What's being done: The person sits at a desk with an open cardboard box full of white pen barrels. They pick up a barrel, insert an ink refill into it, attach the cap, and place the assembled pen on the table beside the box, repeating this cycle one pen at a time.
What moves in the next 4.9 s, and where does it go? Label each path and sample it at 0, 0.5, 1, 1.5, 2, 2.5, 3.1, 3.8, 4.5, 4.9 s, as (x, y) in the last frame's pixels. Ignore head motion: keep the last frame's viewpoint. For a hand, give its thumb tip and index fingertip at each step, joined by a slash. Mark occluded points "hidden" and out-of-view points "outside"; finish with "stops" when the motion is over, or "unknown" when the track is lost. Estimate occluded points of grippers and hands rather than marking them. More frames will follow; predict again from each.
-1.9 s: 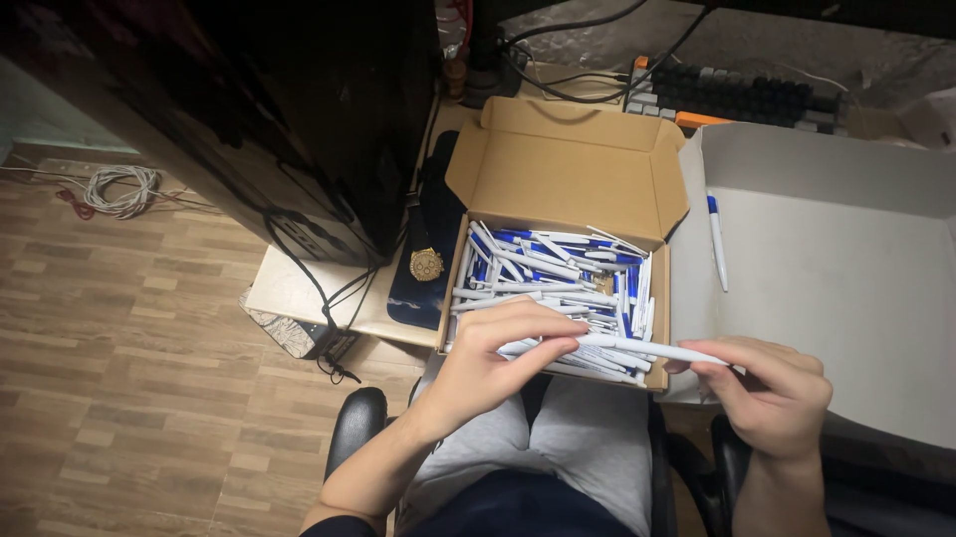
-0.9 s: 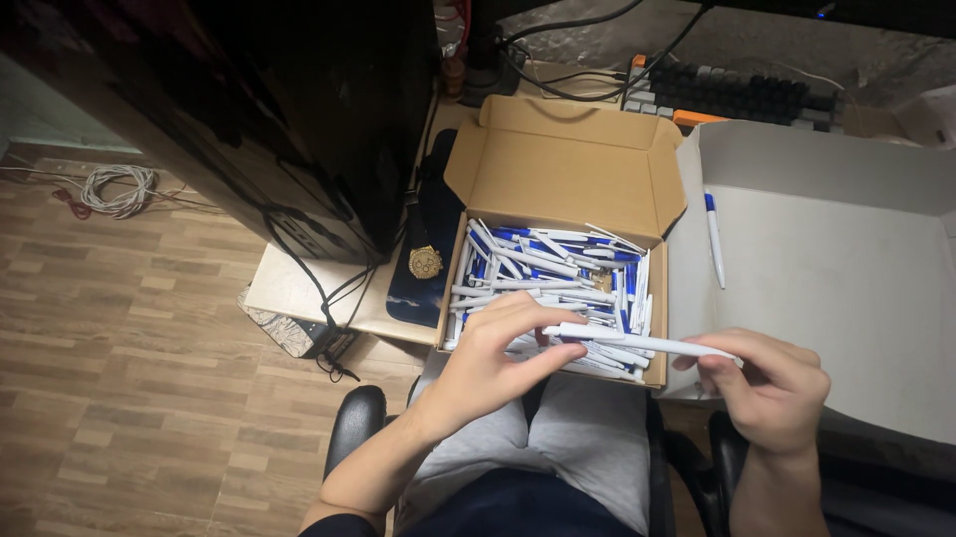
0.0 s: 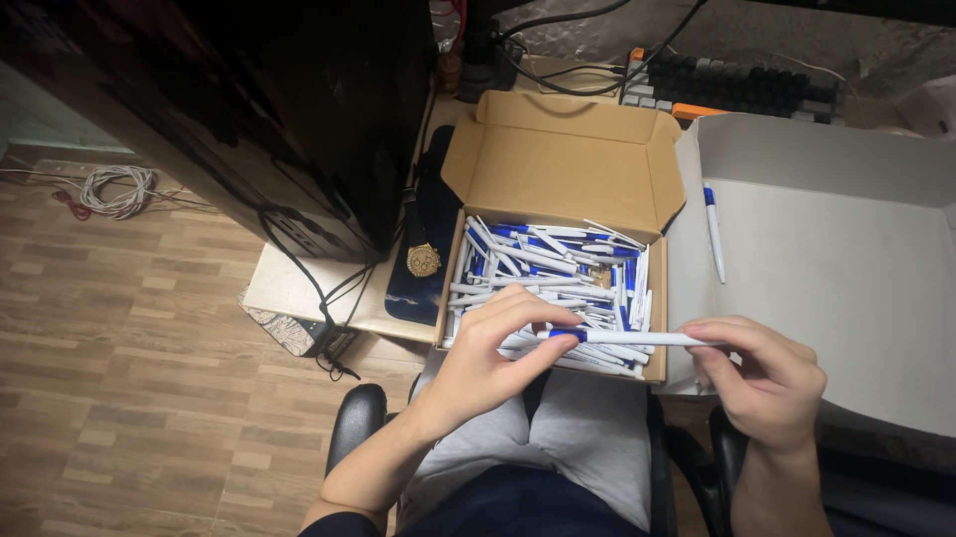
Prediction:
white pen with blue cap: (630, 337) (631, 339) (645, 344) (670, 347) (666, 355) (638, 341) (637, 346) (663, 351) (662, 357) (638, 375)
left hand: (574, 339)/(578, 327) (573, 341)/(575, 326) (574, 344)/(579, 330) (574, 345)/(584, 338) (578, 351)/(592, 347) (573, 340)/(567, 332) (576, 347)/(571, 337) (587, 356)/(587, 345) (587, 361)/(589, 346) (593, 379)/(589, 354)
right hand: (692, 341)/(692, 334) (688, 344)/(690, 336) (687, 352)/(683, 340) (689, 354)/(678, 356) (711, 351)/(692, 386) (670, 369)/(678, 334) (675, 360)/(671, 342) (697, 355)/(683, 343) (691, 360)/(678, 347) (655, 396)/(641, 369)

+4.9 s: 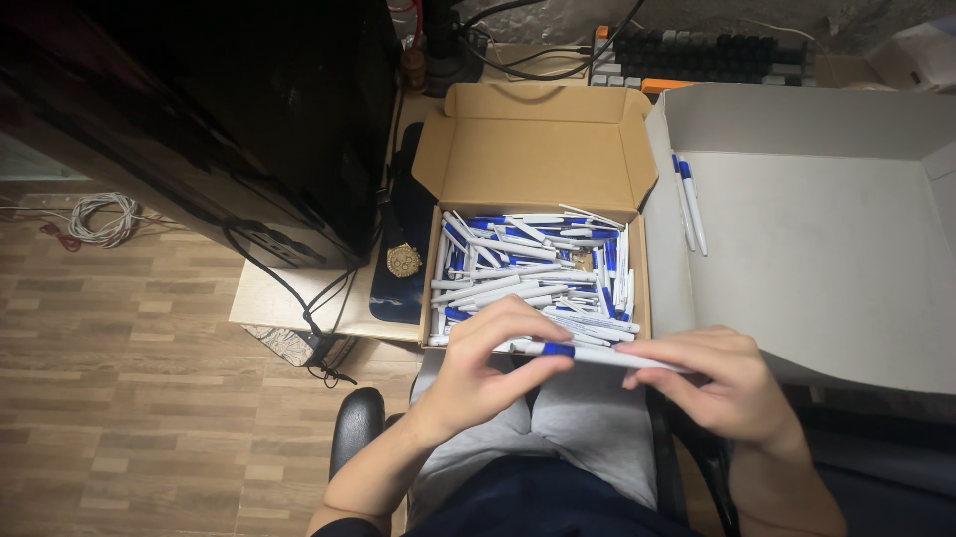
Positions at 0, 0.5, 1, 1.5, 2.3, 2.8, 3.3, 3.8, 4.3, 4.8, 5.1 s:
white pen with blue cap: (600, 355) (550, 513) (709, 389) (791, 317) (766, 219) (715, 208) (650, 207) stops
left hand: (571, 363)/(565, 338) (631, 403)/(649, 411) (561, 357)/(561, 363) (510, 309)/(502, 298) (508, 308)/(497, 301) (508, 312)/(497, 302) (509, 312)/(498, 304) (500, 318)/(500, 302) (500, 327)/(504, 304) (501, 326)/(506, 304) (490, 318)/(501, 303)
right hand: (638, 373)/(622, 348) (595, 486)/(568, 479) (691, 432)/(666, 423) (781, 309)/(813, 212) (743, 177)/(736, 161) (697, 188)/(690, 146) (720, 149)/(693, 144) (610, 249)/(628, 257) (595, 258)/(598, 258) (598, 253)/(601, 260) (605, 256)/(602, 256)

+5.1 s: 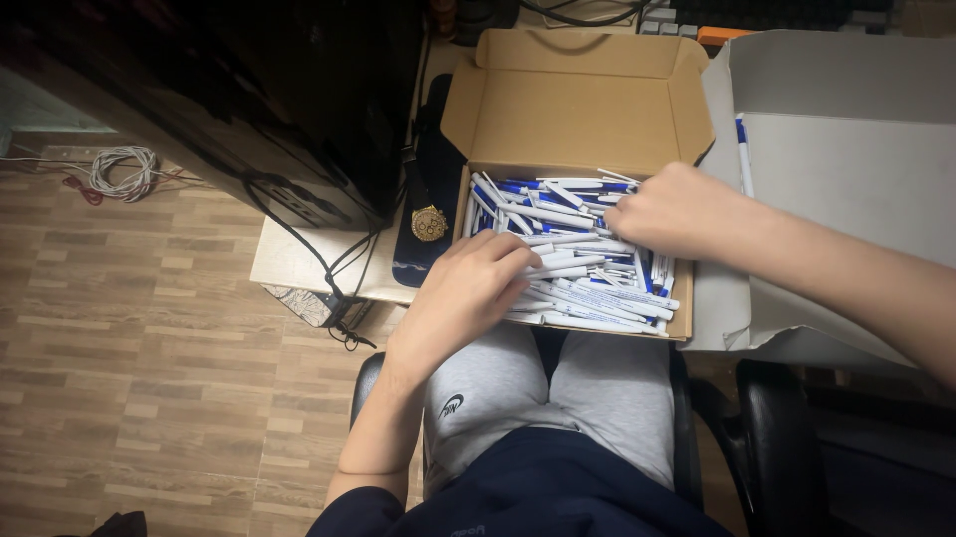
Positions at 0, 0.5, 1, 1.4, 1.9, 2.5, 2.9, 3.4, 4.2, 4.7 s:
thin white ink refill: hidden hidden hidden hidden hidden (501, 260) (510, 274) (518, 276) (487, 258) (459, 253)
left hand: (518, 286)/(531, 270) (514, 270)/(526, 265) (516, 283)/(525, 267) (528, 281)/(539, 252) (590, 289)/(590, 291) (545, 270)/(546, 267) (556, 283)/(557, 278) (566, 287)/(567, 282) (536, 262)/(543, 260) (509, 252)/(513, 248)
right hand: (641, 224)/(638, 225) (653, 178)/(664, 182) (634, 214)/(622, 209) (623, 196)/(614, 192) (588, 271)/(574, 281) (609, 285)/(605, 285) (605, 295)/(601, 295) (602, 296)/(598, 293) (592, 277)/(566, 264) (586, 267)/(588, 253)

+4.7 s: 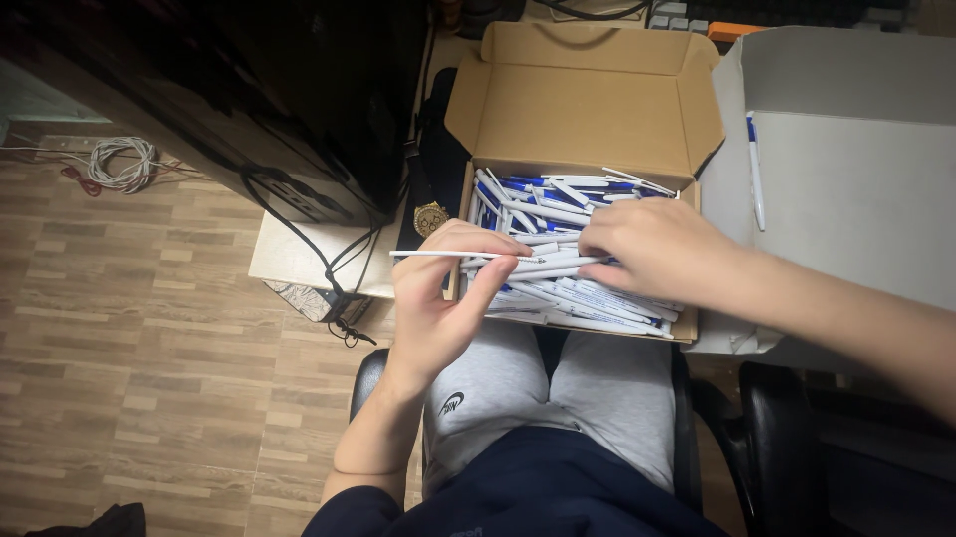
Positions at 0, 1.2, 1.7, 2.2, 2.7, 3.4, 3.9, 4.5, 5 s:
thin white ink refill: (463, 255) (477, 269) (497, 282) (555, 319) (526, 305) (497, 301) (506, 300) (535, 300) (550, 309)
white pen barrel: hidden (619, 300) (664, 375) (653, 365) (681, 359) (631, 324) (629, 328) (614, 338) (603, 342)
left hand: (514, 255)/(519, 250) (526, 273)/(538, 279) (540, 292)/(554, 296) (593, 336)/(599, 335) (583, 320)/(587, 316) (555, 305)/(559, 303) (566, 310)/(571, 305) (584, 312)/(588, 310) (596, 337)/(601, 313)
right hand: (590, 268)/(592, 254) (652, 278)/(638, 274) (649, 375)/(628, 362) (631, 365)/(612, 338) (707, 351)/(711, 336) (663, 337)/(624, 310) (662, 339)/(621, 316) (634, 355)/(603, 323) (616, 356)/(591, 333)

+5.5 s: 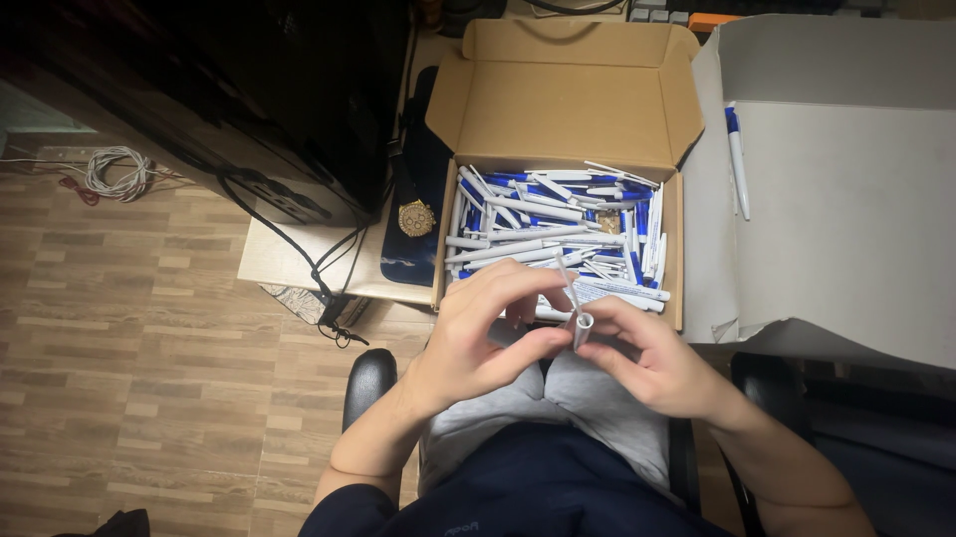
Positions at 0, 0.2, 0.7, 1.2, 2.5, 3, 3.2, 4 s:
white pen barrel: (583, 330) (566, 338) (578, 341) (560, 317) (571, 313) (568, 313) (564, 313) (589, 321)
left hand: (572, 333)/(571, 279) (559, 334)/(569, 290) (602, 361)/(593, 328) (575, 336)/(575, 312) (583, 323)/(587, 286) (579, 328)/(582, 291) (578, 327)/(581, 293) (597, 339)/(598, 313)
right hand: (585, 349)/(566, 324) (578, 356)/(561, 340) (572, 362)/(562, 337) (686, 333)/(677, 328) (620, 217)/(629, 221) (613, 216)/(624, 228) (612, 215)/(621, 225) (690, 296)/(650, 275)

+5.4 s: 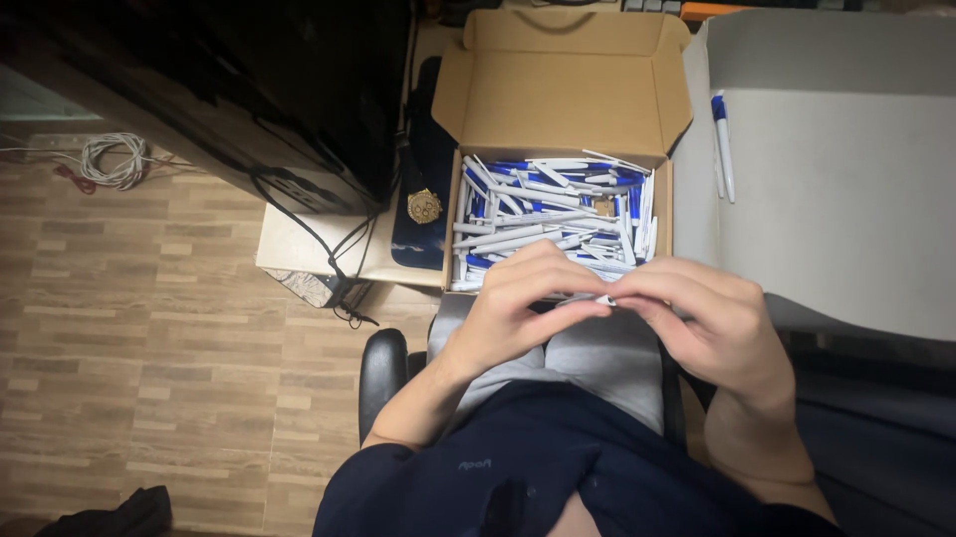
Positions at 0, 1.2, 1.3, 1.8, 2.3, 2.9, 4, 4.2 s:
white pen barrel: (605, 301) (681, 265) (692, 263) (701, 264) (703, 268) (724, 234) (655, 252) (652, 254)
blue pen cap: hidden hidden hidden hidden hidden (614, 166) (615, 235) (614, 236)
left hand: (606, 313)/(606, 293) (630, 218)/(629, 208) (614, 190)/(606, 190) (596, 162)/(605, 162) (608, 164)/(604, 176) (603, 172)/(587, 159) (599, 237)/(596, 221) (600, 237)/(595, 222)
right hand: (626, 297)/(613, 291) (682, 258)/(700, 205) (696, 250)/(713, 202) (708, 248)/(721, 205) (711, 253)/(721, 210) (735, 238)/(705, 207) (657, 254)/(643, 239) (650, 259)/(637, 241)

